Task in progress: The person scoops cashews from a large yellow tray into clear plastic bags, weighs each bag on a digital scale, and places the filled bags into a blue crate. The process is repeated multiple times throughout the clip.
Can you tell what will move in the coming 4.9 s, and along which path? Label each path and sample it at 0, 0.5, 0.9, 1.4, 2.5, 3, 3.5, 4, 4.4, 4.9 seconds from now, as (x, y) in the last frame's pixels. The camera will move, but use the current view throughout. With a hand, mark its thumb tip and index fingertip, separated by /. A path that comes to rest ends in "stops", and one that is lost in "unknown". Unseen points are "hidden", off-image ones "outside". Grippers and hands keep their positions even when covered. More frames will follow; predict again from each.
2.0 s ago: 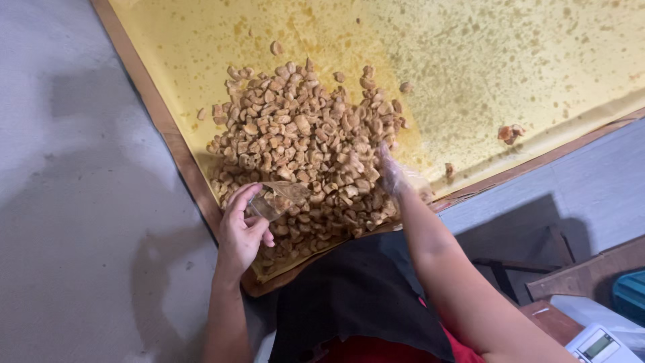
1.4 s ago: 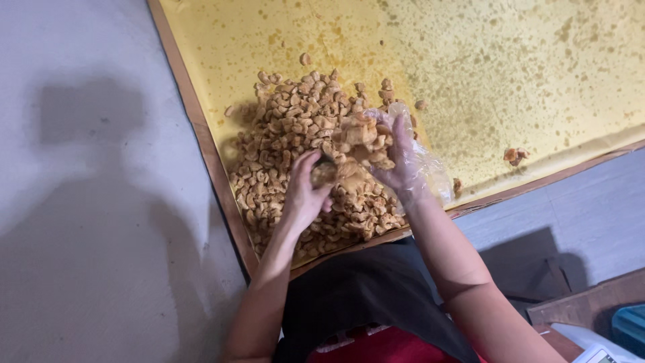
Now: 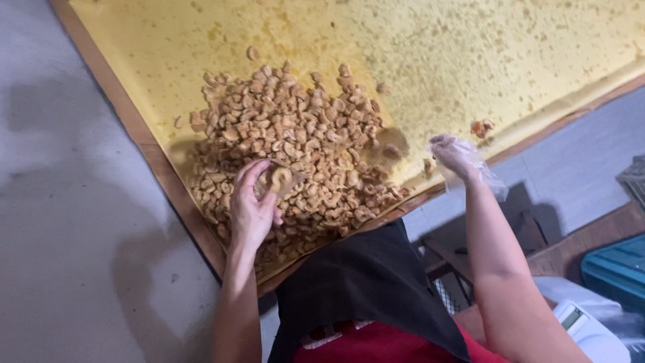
clear plastic pouch: (279, 183) (282, 183) (296, 185) (296, 187) (364, 183) (597, 304) outside outside outside outside
left hand: (274, 195)/(268, 165) (273, 197)/(269, 168) (286, 206)/(283, 171) (284, 205)/(284, 172) (354, 191)/(369, 167) (594, 302)/(610, 299) outside outside outside outside
right hand: (432, 151)/(431, 144) (419, 152)/(426, 145) (341, 171)/(345, 168) (374, 144)/(374, 143) (455, 179)/(455, 168) (572, 319)/(572, 311) outside outside outside (570, 362)/(561, 345)

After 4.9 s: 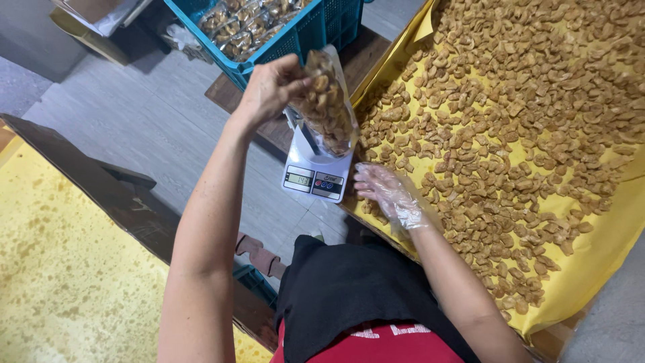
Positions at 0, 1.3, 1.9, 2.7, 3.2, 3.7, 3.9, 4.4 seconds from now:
clear plastic pouch: (326, 104) (320, 163) (327, 206) (337, 203) (294, 150) outside outside (239, 30)
left hand: (311, 80)/(303, 83) (307, 111)/(289, 115) (304, 153)/(303, 139) (282, 168)/(276, 165) (260, 118)/(279, 103) outside outside (259, 10)/outside
right hand: (367, 171)/(361, 165) (351, 113)/(330, 110) (330, 144)/(320, 141) (344, 141)/(337, 140) (339, 101)/(326, 101) (344, 106)/(340, 110) (332, 102)/(329, 102) (340, 110)/(339, 117)

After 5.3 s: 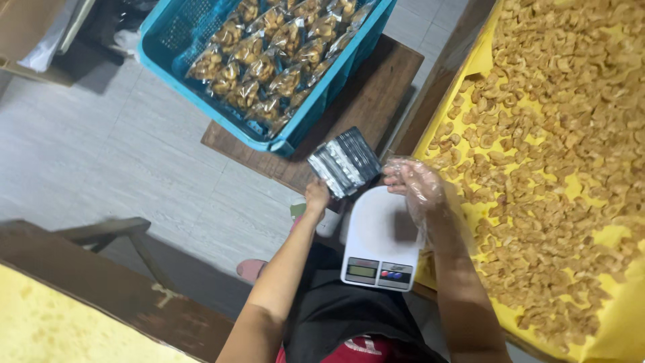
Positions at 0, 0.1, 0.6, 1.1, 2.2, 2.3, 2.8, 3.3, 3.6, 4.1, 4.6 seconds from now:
clear plastic pouch: hidden hidden (322, 220) outside outside outside outside outside outside outside outside
left hand: (329, 175)/(327, 176) (323, 170)/(319, 169) (314, 229)/(320, 227) (322, 350)/(323, 353) outside outside outside outside outside outside outside
right hand: (405, 169)/(394, 164) (405, 170)/(393, 164) (333, 214)/(324, 211) outside outside outside outside outside outside outside outside

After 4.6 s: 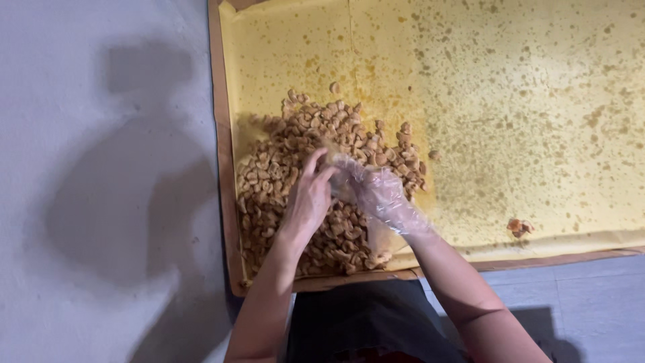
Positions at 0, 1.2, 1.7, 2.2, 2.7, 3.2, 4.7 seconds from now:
clear plastic pouch: (341, 173) (268, 181) (311, 175) (362, 177) (374, 191) (334, 197) (378, 211)
handful of cashews: hidden (351, 171) (358, 150) (373, 173) hidden hidden hidden
left hand: (323, 178)/(333, 166) (251, 198)/(248, 171) (332, 191)/(316, 156) (364, 200)/(341, 160) (373, 203)/(370, 170) (334, 209)/(330, 177) (383, 226)/(369, 189)
right hand: (346, 182)/(339, 160) (328, 154)/(324, 153) (379, 124)/(347, 128) (400, 156)/(384, 139) (406, 177)/(384, 153) (446, 192)/(431, 196) (424, 207)/(406, 186)

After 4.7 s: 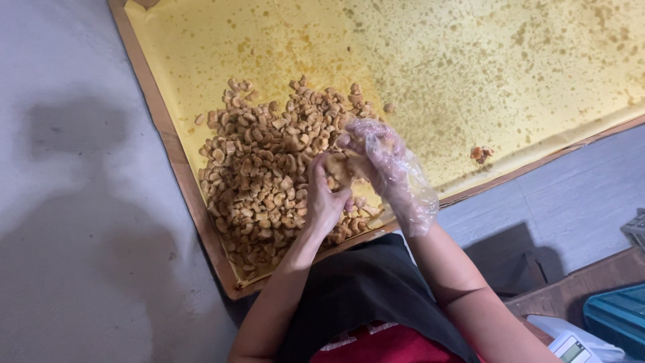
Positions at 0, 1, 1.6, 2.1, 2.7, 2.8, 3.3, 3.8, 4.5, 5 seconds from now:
clear plastic pouch: (342, 170) (291, 175) (290, 172) (320, 166) (324, 191) (311, 188) (266, 178) (257, 172) (279, 184) (322, 174)
handful of cashews: hidden hidden (337, 161) (349, 153) hidden hidden hidden hidden hidden hidden
left hand: (350, 183)/(327, 151) (287, 195)/(277, 161) (281, 200)/(277, 159) (323, 183)/(310, 148) (314, 194)/(311, 166) (302, 198)/(296, 166) (258, 198)/(252, 168) (253, 195)/(243, 166) (273, 200)/(270, 168) (314, 183)/(312, 151)
right hand: (379, 145)/(358, 133) (389, 101)/(396, 102) (335, 160)/(332, 148) (355, 138)/(354, 124) (372, 148)/(369, 125) (395, 139)/(388, 122) (322, 112)/(326, 107) (310, 114)/(313, 105) (363, 137)/(351, 133) (392, 148)/(377, 146)

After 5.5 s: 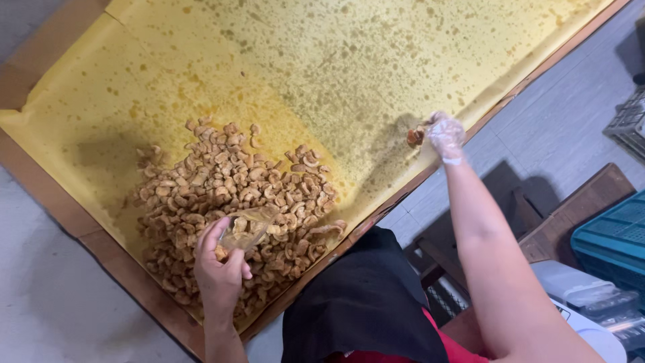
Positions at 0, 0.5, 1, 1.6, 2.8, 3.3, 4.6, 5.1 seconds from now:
clear plastic pouch: (248, 229) (250, 234) (238, 280) (224, 283) (267, 248) (230, 266) (227, 269) (292, 276)
left hand: (237, 250)/(228, 219) (245, 259)/(234, 227) (228, 307)/(220, 275) (226, 292)/(207, 266) (252, 263)/(260, 235) (215, 283)/(211, 250) (222, 284)/(218, 253) (273, 288)/(286, 257)
right hand: (426, 128)/(430, 124) (415, 132)/(412, 126) (321, 156)/(325, 148) (338, 195)/(339, 186) (328, 226)/(323, 209) (338, 183)/(336, 178) (229, 275)/(216, 260) (380, 242)/(383, 230)

